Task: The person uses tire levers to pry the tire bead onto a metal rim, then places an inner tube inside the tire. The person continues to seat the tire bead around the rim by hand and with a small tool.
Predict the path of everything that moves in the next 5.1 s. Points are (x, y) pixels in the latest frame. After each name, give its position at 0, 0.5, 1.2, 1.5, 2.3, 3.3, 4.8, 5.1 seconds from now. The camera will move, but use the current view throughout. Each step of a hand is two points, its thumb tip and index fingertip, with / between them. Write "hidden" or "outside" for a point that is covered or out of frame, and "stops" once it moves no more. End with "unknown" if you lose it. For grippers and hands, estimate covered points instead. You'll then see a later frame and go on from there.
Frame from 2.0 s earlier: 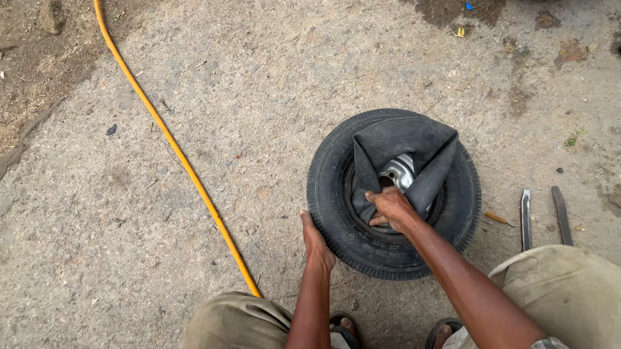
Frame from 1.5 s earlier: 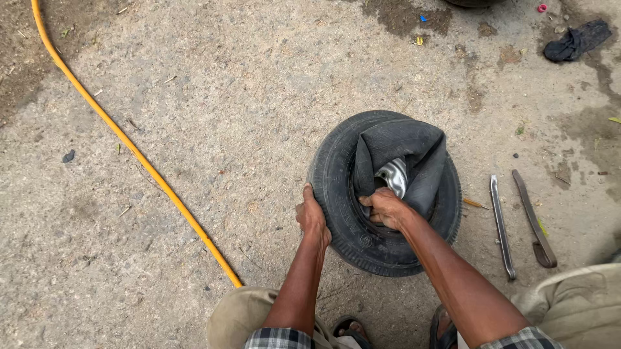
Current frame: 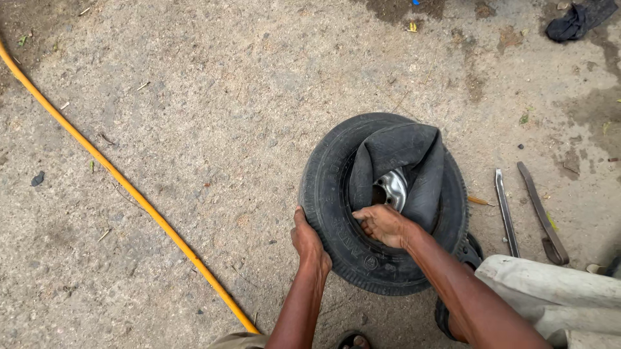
black tire on metal rim: (384, 204) (384, 205) (382, 208) (384, 208) (385, 208) (385, 212) (373, 218) (375, 216)
black rubber inner tube: (402, 160) (402, 167) (394, 168) (399, 174) (400, 176) (401, 185) (381, 179) (379, 174)
left hand: (297, 211)/(310, 222) (295, 214)/(305, 225) (291, 217)/(311, 217) (294, 220)/(306, 226) (294, 203)/(299, 216) (292, 206)/(299, 218) (411, 223)/(391, 207) (417, 212)/(396, 206)
right hand: (352, 209)/(352, 219) (353, 196)/(345, 209) (345, 194)/(354, 211) (352, 195)/(353, 207) (348, 215)/(344, 218) (349, 197)/(343, 212) (477, 187)/(462, 200) (475, 185)/(467, 197)

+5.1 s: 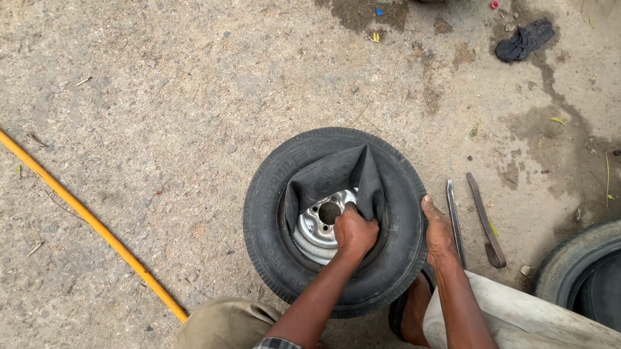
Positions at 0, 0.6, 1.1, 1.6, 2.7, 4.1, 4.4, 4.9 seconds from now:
black rubber inner tube: (340, 181) (340, 178) (344, 181) (343, 183) (338, 190) (329, 194) (326, 192) (323, 188)
left hand: (374, 219)/(355, 212) (375, 218)/(364, 211) (371, 232)/(358, 207) (369, 235)/(358, 211) (359, 179)/(374, 175) (366, 227)/(351, 221) (370, 218)/(362, 212) (365, 203)/(357, 213)
right hand: (427, 195)/(421, 204) (428, 199)/(422, 207) (428, 201)/(425, 212) (427, 203)/(425, 212) (423, 204)/(419, 209) (424, 207)/(415, 216) (423, 203)/(415, 209) (422, 203)/(421, 208)

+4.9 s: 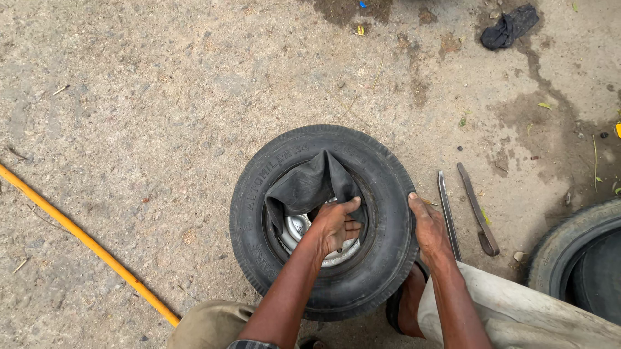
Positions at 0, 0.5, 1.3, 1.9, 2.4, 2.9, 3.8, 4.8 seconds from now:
black rubber inner tube: (313, 185) (313, 188) (314, 190) (313, 195) (314, 198) (322, 196) (340, 198) hidden
left hand: (356, 199)/(349, 209) (362, 200)/(362, 213) (353, 189)/(366, 205) (348, 190)/(360, 201) (344, 192)/(352, 204) (356, 205)/(353, 213) (293, 166)/(304, 178) (287, 166)/(309, 164)
right hand: (413, 195)/(412, 200) (414, 198)/(408, 201) (412, 202)/(407, 206) (412, 203)/(409, 207) (411, 204)/(403, 209) (404, 198)/(404, 199) (344, 234)/(352, 210) (297, 226)/(315, 187)

